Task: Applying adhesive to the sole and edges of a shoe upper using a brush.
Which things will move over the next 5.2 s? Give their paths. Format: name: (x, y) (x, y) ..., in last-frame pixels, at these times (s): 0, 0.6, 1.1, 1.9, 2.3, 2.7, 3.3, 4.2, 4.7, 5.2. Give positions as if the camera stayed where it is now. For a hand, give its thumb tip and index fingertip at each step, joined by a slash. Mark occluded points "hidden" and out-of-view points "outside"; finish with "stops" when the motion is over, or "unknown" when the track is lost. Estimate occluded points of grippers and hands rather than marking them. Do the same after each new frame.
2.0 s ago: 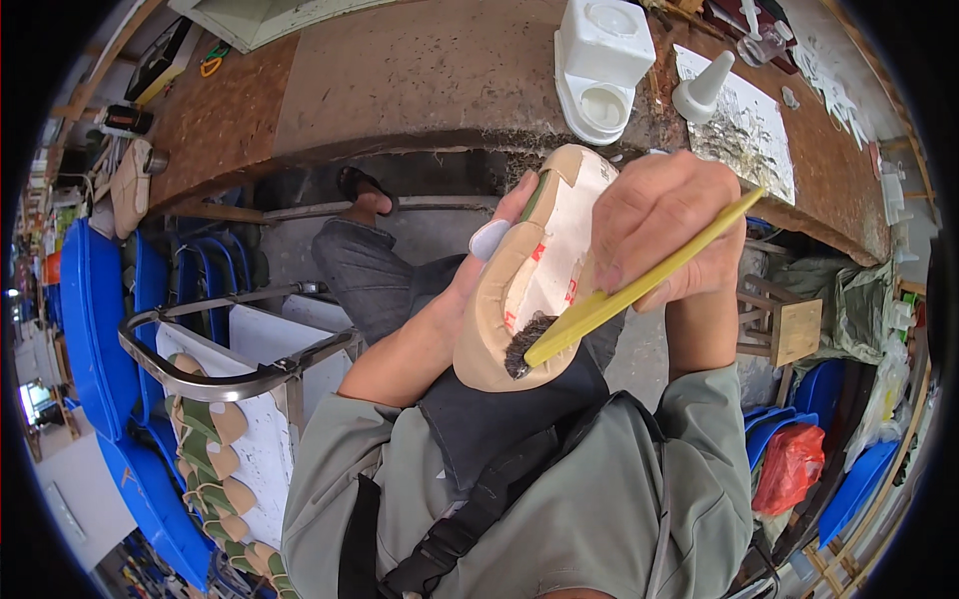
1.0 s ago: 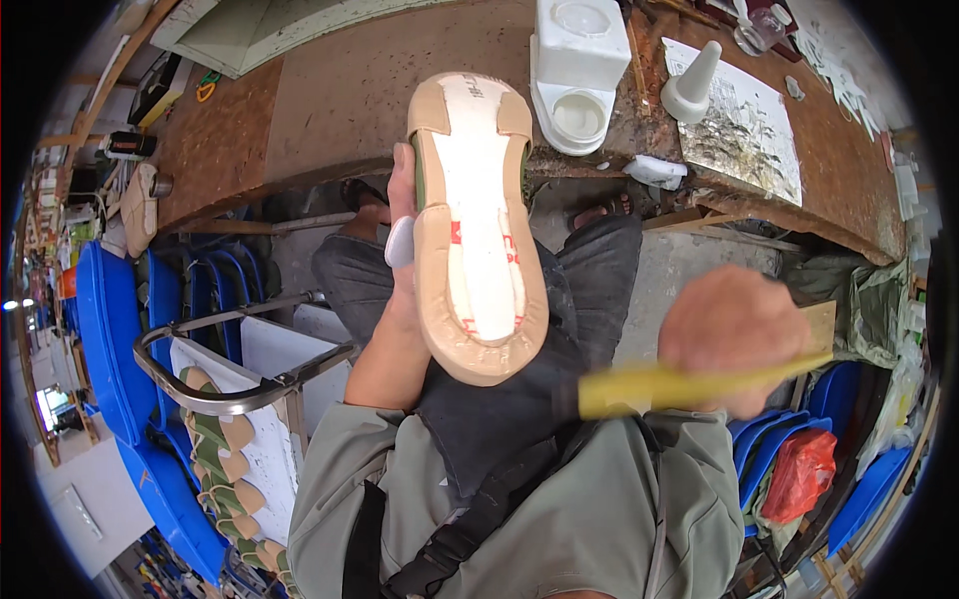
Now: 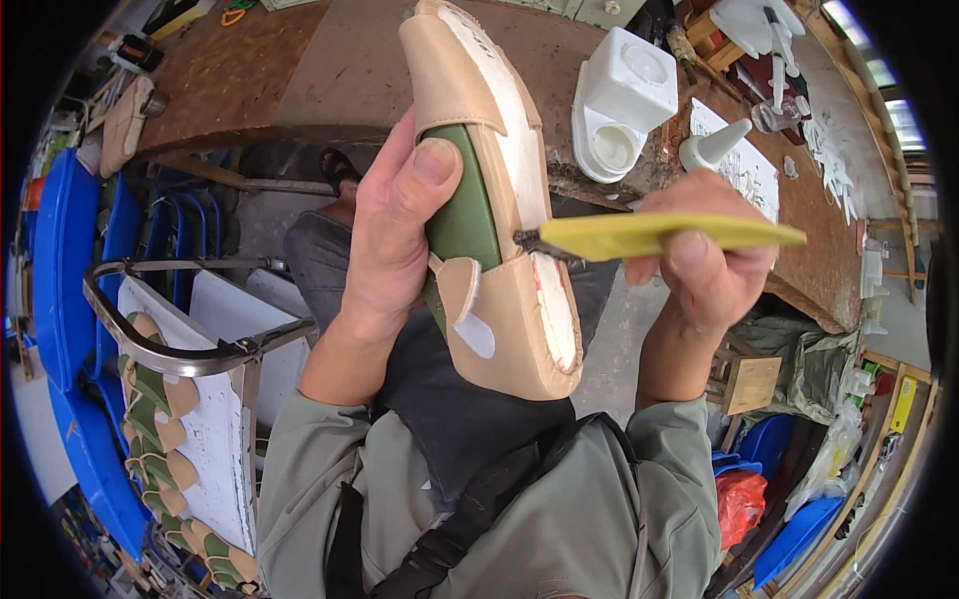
yellow-handled glue brush: (659, 235) (635, 271) (627, 341) (777, 382) (824, 447) (780, 336) (768, 358) (752, 294) (743, 242) (793, 162)
beige sandal upper on green last: (491, 210) (453, 213) (463, 194) (568, 350) (578, 399) (528, 388) (546, 303) (287, 71) outside hidden
left hand: (432, 140)/(471, 107) (380, 139)/(449, 113) (345, 178)/(438, 117) (457, 203)/(594, 292) (460, 275)/(609, 359) (354, 229)/(556, 214) (488, 247)/(472, 276) (420, 161)/(387, 52) outside unknown
right hand: (676, 255)/(653, 224) (642, 313)/(627, 281) (615, 349)/(615, 320) (764, 382)/(771, 351) (844, 440)/(839, 434) (810, 339)/(803, 296) (776, 367)/(781, 322) (769, 297)/(761, 262) (752, 235)/(743, 217) (804, 157)/(793, 150)

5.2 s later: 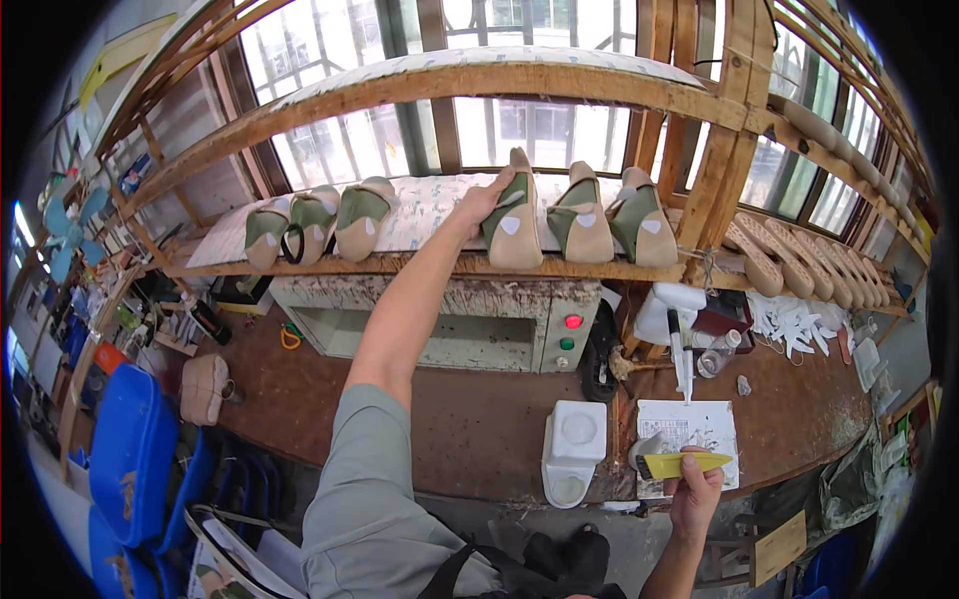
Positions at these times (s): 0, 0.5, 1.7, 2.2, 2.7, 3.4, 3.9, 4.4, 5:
yellow-handled glue brush: (682, 464) (694, 427) (613, 467) (630, 447) (595, 496) (593, 496) (575, 517) (577, 559) outside
beige sandal upper on green last: (361, 219) (361, 219) (369, 325) (464, 499) (498, 534) (504, 538) (514, 557) (516, 575) (518, 595)
left hand: (510, 170)/(515, 199) (518, 183)/(500, 217) (349, 332)/(381, 312) (492, 508)/(469, 476) (483, 518)/(482, 495) (483, 535)/(492, 520) (498, 567)/(500, 549) (502, 591)/(501, 581) (512, 597)/outside
right hand: (690, 457)/(684, 452) (700, 418)/(691, 417) (620, 460)/(616, 452) (631, 450)/(626, 445) (590, 494)/(591, 490) (591, 494)/(589, 492) (570, 520)/(571, 512) (569, 562)/(577, 550) outside

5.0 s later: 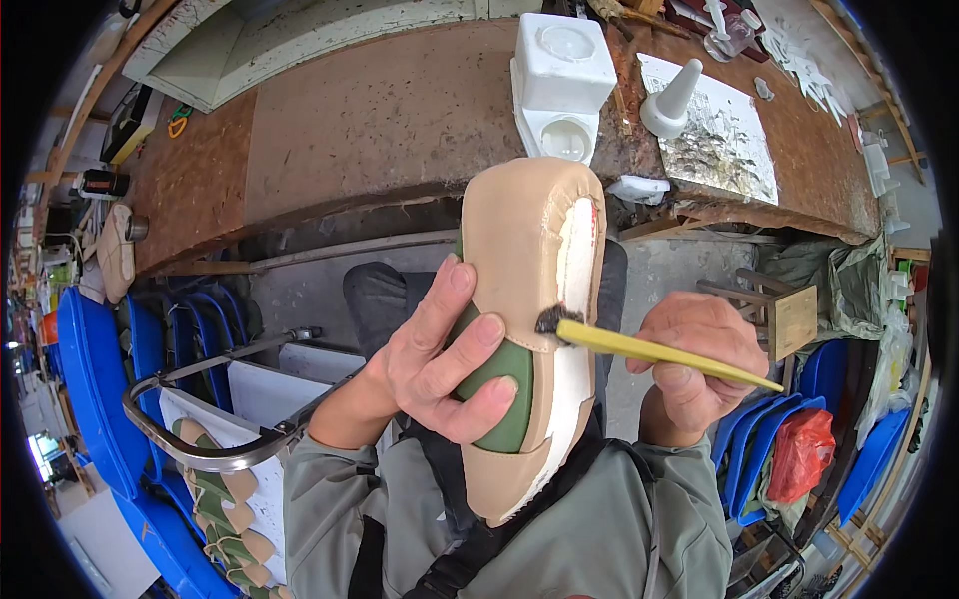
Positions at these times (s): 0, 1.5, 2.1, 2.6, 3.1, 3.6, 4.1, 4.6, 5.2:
yellow-handled glue brush: (659, 353) (655, 419) (683, 370) (696, 356) (672, 428) (682, 298) (628, 170) (598, 162) (613, 195)
beige sandal upper on green last: (529, 338) (519, 334) (513, 333) (514, 335) (504, 330) (517, 350) (467, 235) (468, 209) (479, 199)
left hand: (516, 347)/(506, 384) (506, 331)/(516, 351) (504, 348)/(528, 381) (508, 350)/(526, 381) (501, 349)/(520, 373) (502, 342)/(493, 391) (474, 231)/(434, 195) (466, 217)/(433, 175) (480, 206)/(449, 177)
right hand: (646, 366)/(659, 333) (646, 426)/(657, 402) (681, 389)/(681, 356) (701, 382)/(702, 343) (669, 442)/(670, 410) (699, 306)/(671, 261) (624, 169)/(618, 168) (587, 159)/(585, 157) (606, 203)/(603, 190)

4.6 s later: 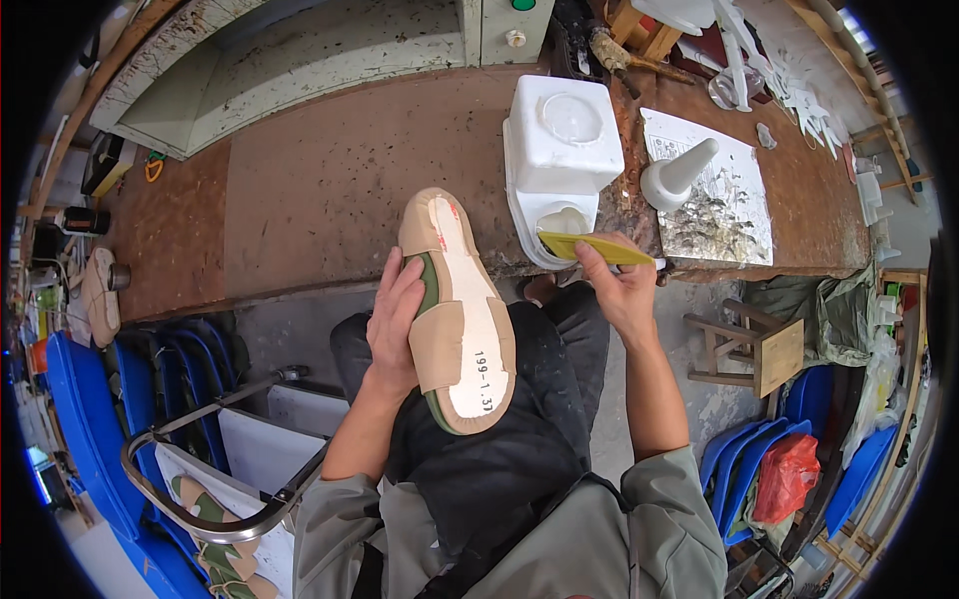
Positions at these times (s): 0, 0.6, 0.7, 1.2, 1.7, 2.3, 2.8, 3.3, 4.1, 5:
yellow-handled glue brush: (595, 249) (613, 359) (612, 397) (607, 512) (627, 516) (619, 550) (635, 545) (652, 530) (674, 508) (691, 500)
beige sandal upper on green last: (457, 311) (471, 336) (468, 351) (471, 418) (484, 443) (499, 435) (527, 462) (542, 459) (554, 451) (557, 460)
left hand: (455, 314)/(420, 280) (472, 328)/(440, 329) (466, 340)/(439, 346) (451, 395)/(437, 412) (464, 410)/(443, 422) (486, 412)/(462, 388) (522, 460)/(516, 407) (536, 496)/(548, 405) (548, 523)/(573, 447) (544, 533)/(583, 463)
right hand: (583, 246)/(580, 241) (604, 370)/(603, 350) (600, 403)/(603, 381) (596, 521)/(602, 501) (616, 536)/(619, 523) (612, 557)/(617, 542) (627, 555)/(633, 537) (651, 547)/(652, 518) (674, 530)/(677, 496) (702, 525)/(697, 491)

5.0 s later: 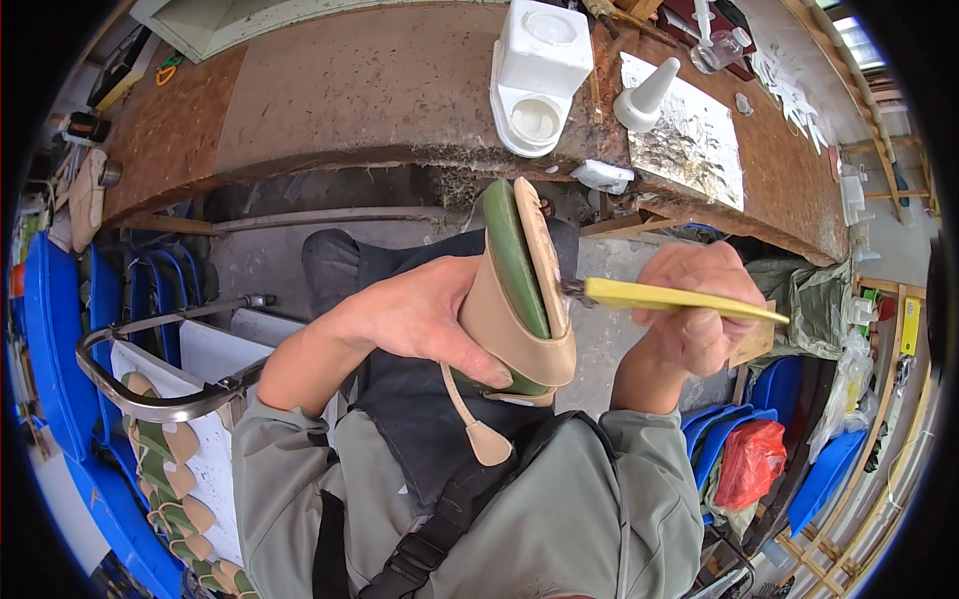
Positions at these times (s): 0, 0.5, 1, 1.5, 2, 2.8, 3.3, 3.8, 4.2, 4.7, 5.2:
yellow-handled glue brush: (674, 299) (680, 313) (672, 306) (649, 298) (643, 291) (644, 351) (637, 278) (584, 140) (567, 139) (564, 126) (575, 172)
beige sandal upper on green last: (518, 292) (513, 289) (491, 285) (441, 241) (419, 233) (422, 242) (429, 231) (341, 190) (401, 200) (449, 188) (443, 210)
left hand: (501, 384)/(547, 309) (496, 377)/(533, 297) (466, 316)/(471, 222) (409, 260)/(415, 174) (390, 234)/(377, 168) (472, 324)/(473, 213) (468, 323)/(480, 228) (253, 179)/(356, 132) (346, 177)/(398, 172) (424, 213)/(449, 147) (429, 253)/(446, 145)
right hand: (694, 332)/(680, 294) (693, 346)/(681, 303) (680, 340)/(674, 285) (652, 325)/(649, 275) (645, 312)/(643, 268) (620, 355)/(622, 347) (627, 393)/(625, 369) (576, 135)/(574, 134) (555, 134)/(553, 137) (576, 119)/(568, 120) (581, 175)/(574, 155)

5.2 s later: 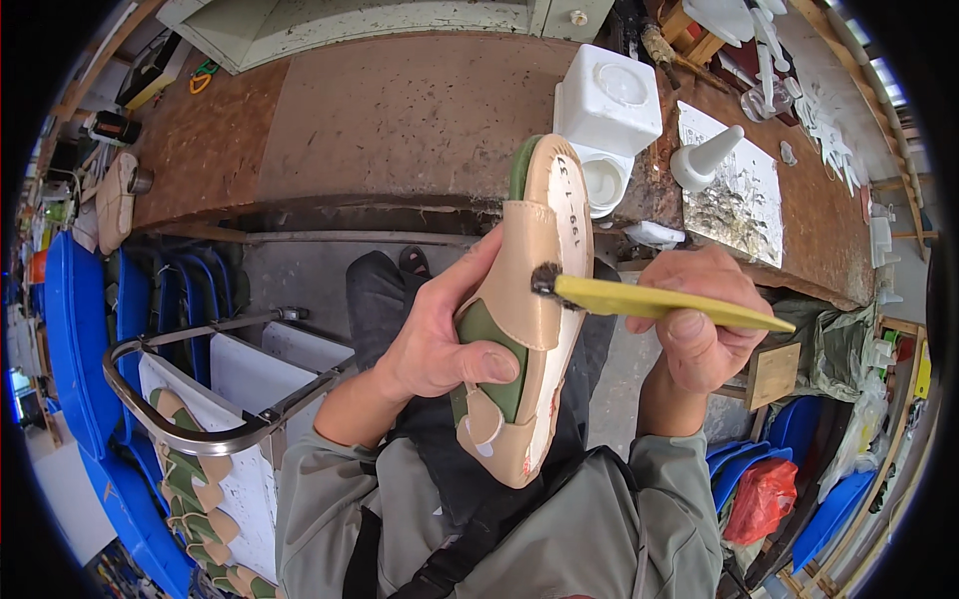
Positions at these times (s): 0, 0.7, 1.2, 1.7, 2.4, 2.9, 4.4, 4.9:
yellow-handled glue brush: (662, 304) (672, 378) (666, 421) (655, 455) (666, 462) (684, 404) (641, 348) (656, 213)
beige sandal upper on green last: (524, 311) (540, 357) (537, 362) (534, 367) (526, 370) (519, 372) (504, 275) (479, 265)
left hand: (519, 372)/(521, 224) (542, 371)/(544, 240) unknown
right hand: (668, 312)/(662, 283) (670, 393)/(678, 364) (666, 433)/(673, 412) (654, 469)/(662, 444) (662, 478)/(665, 448) (680, 421)/(687, 388) (650, 355)/(644, 331) (652, 212)/(648, 207)

